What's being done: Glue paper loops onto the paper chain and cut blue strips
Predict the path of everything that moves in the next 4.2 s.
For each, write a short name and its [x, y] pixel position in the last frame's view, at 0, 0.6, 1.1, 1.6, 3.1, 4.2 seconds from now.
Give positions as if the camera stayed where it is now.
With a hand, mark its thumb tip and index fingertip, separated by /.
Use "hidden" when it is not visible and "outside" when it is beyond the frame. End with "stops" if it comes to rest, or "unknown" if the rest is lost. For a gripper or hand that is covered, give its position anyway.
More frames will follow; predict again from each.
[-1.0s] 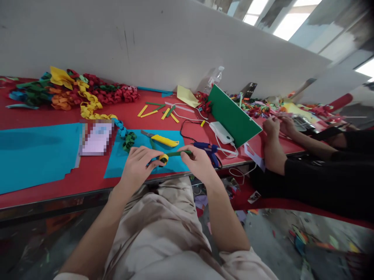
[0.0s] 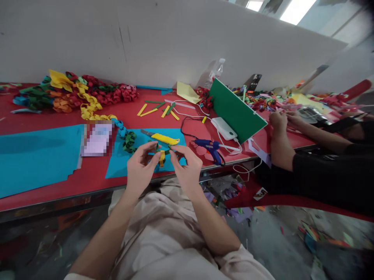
blue hot glue gun: [209, 146] [209, 146] [211, 147] [207, 161] [191, 161] [208, 152]
green paper strip: [165, 152] [164, 153] [156, 150] [155, 155] stops
left hand: [161, 152]/[157, 144] [162, 154]/[161, 148] [153, 152]/[151, 147] [152, 157]/[150, 150] [154, 160]/[152, 151] [151, 156]/[147, 149]
right hand: [172, 152]/[170, 149] [170, 158]/[168, 156] [208, 152]/[216, 149] [199, 169]/[196, 167] [187, 168]/[187, 168] [201, 159]/[199, 158]

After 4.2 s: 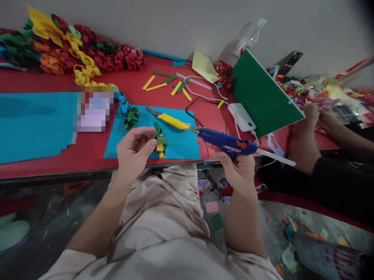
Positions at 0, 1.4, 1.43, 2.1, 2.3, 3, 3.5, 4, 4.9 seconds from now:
blue hot glue gun: [229, 144] [223, 132] stops
green paper strip: [161, 139] [161, 146] [162, 147] [162, 144] [166, 146] [167, 149] [171, 152] [170, 154] [171, 156]
left hand: [157, 141]/[153, 131] [153, 149]/[162, 142] [152, 149]/[163, 142] [158, 145]/[151, 139] [163, 147]/[151, 147] [165, 157]/[166, 141] [166, 157]/[172, 148] [165, 155]/[172, 153] [162, 157]/[173, 158]
right hand: [217, 151]/[213, 149] [161, 150]/[162, 146] [161, 150]/[162, 146] [166, 147]/[168, 143] [166, 150]/[168, 151] [167, 154]/[167, 155] [163, 159]/[168, 162] [166, 159]/[170, 159] [164, 160]/[171, 163]

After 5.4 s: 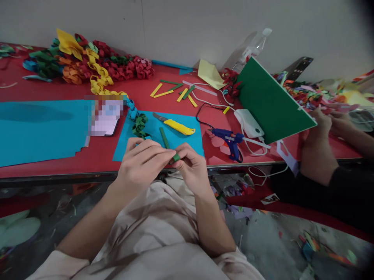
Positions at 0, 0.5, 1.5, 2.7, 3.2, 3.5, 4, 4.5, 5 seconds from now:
green paper strip: [176, 158] [180, 152] [181, 156] [180, 153] [178, 150] [179, 151] [172, 166] [182, 161] [206, 148]
left hand: [168, 157]/[177, 156] [168, 154]/[174, 148] [168, 160]/[169, 154] [116, 161]/[122, 178] [128, 156]/[136, 156] [92, 174]/[97, 163] [163, 169]/[172, 160] [165, 160]/[168, 151] [159, 146]/[163, 140]
right hand: [173, 163]/[175, 165] [181, 156]/[178, 160] [180, 161]/[179, 165] [183, 155]/[180, 161] [183, 151]/[179, 159] [183, 152]/[180, 159] [171, 172]/[174, 175] [182, 169]/[183, 172] [203, 150]/[202, 152]

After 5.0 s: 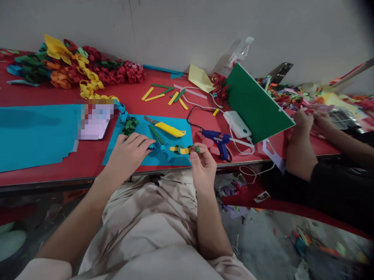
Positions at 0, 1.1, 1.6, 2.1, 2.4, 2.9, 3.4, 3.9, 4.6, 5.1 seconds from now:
green paper strip: [194, 149] [181, 146] stops
green paper strip: [157, 136] [143, 112] [155, 107] stops
yellow paper strip: [183, 103] [183, 103] [182, 104] [183, 89] [144, 117] [164, 148] [156, 158] [161, 173] [159, 180] [201, 160]
left hand: [150, 149]/[154, 143] [140, 109]/[140, 107] [146, 108]/[151, 106] [156, 107]/[158, 105] [130, 99]/[141, 107] [152, 165]/[169, 174] [150, 157]/[159, 155] [163, 181]/[173, 184] [157, 186]/[169, 189] [178, 150]/[186, 138]
right hand: [192, 152]/[191, 153] [195, 142]/[194, 152] [179, 101]/[182, 97] [181, 92]/[187, 92] [155, 123]/[157, 129] [168, 122]/[165, 127] [162, 167]/[159, 157] [173, 168]/[169, 174] [170, 183]/[167, 186] [204, 172]/[206, 174]

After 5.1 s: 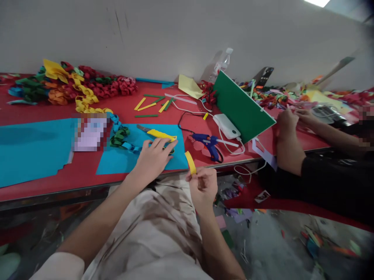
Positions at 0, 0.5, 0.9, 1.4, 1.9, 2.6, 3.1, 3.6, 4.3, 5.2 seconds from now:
blue hot glue gun: [207, 141] [207, 141] [207, 141] [207, 141] [207, 141] [207, 141] [207, 141] [207, 141] [205, 141] [187, 149]
green paper strip: [172, 149] [175, 149] [161, 159] [154, 160] [156, 159] [157, 159] [161, 160] [149, 156] [150, 154] [153, 159]
yellow paper strip: [191, 163] [197, 158] [189, 155] [181, 160] [171, 156] [166, 157] [163, 154] [145, 152] [146, 151] [150, 155]
left hand: [170, 154]/[176, 142] [173, 152]/[176, 146] [159, 160]/[164, 156] [151, 156]/[160, 153] [151, 157]/[157, 156] [151, 157]/[158, 147] [159, 157]/[159, 150] [143, 151]/[141, 144] [145, 150]/[141, 146] [150, 151]/[148, 150]
right hand: [194, 174]/[195, 176] [191, 169]/[189, 164] [187, 162]/[188, 154] [176, 162]/[180, 152] [173, 153]/[172, 158] [170, 157]/[165, 148] [168, 157]/[171, 156] [211, 153]/[218, 154] [205, 147]/[206, 145] unknown

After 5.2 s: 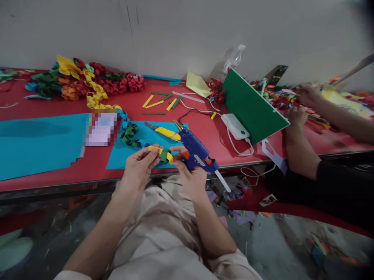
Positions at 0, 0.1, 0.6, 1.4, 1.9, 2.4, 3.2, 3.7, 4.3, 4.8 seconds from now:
blue hot glue gun: [198, 147] [195, 149] [197, 148] [199, 144] [189, 144] [195, 143] [204, 149] [185, 163] [181, 164] [182, 164]
green paper strip: [164, 156] [164, 155] [167, 160] [167, 160] [164, 167] [167, 164] [153, 161] stops
yellow paper strip: [161, 152] [160, 152] [168, 149] [168, 154] [166, 158] [166, 156] [148, 148] [147, 150] stops
left hand: [161, 148]/[157, 147] [161, 149]/[158, 148] [163, 155]/[164, 149] [163, 155]/[158, 147] [163, 158]/[161, 154] [166, 160]/[165, 155] [149, 149]/[146, 145] [148, 149]/[147, 144] [150, 153]/[148, 147] [150, 155]/[148, 147]

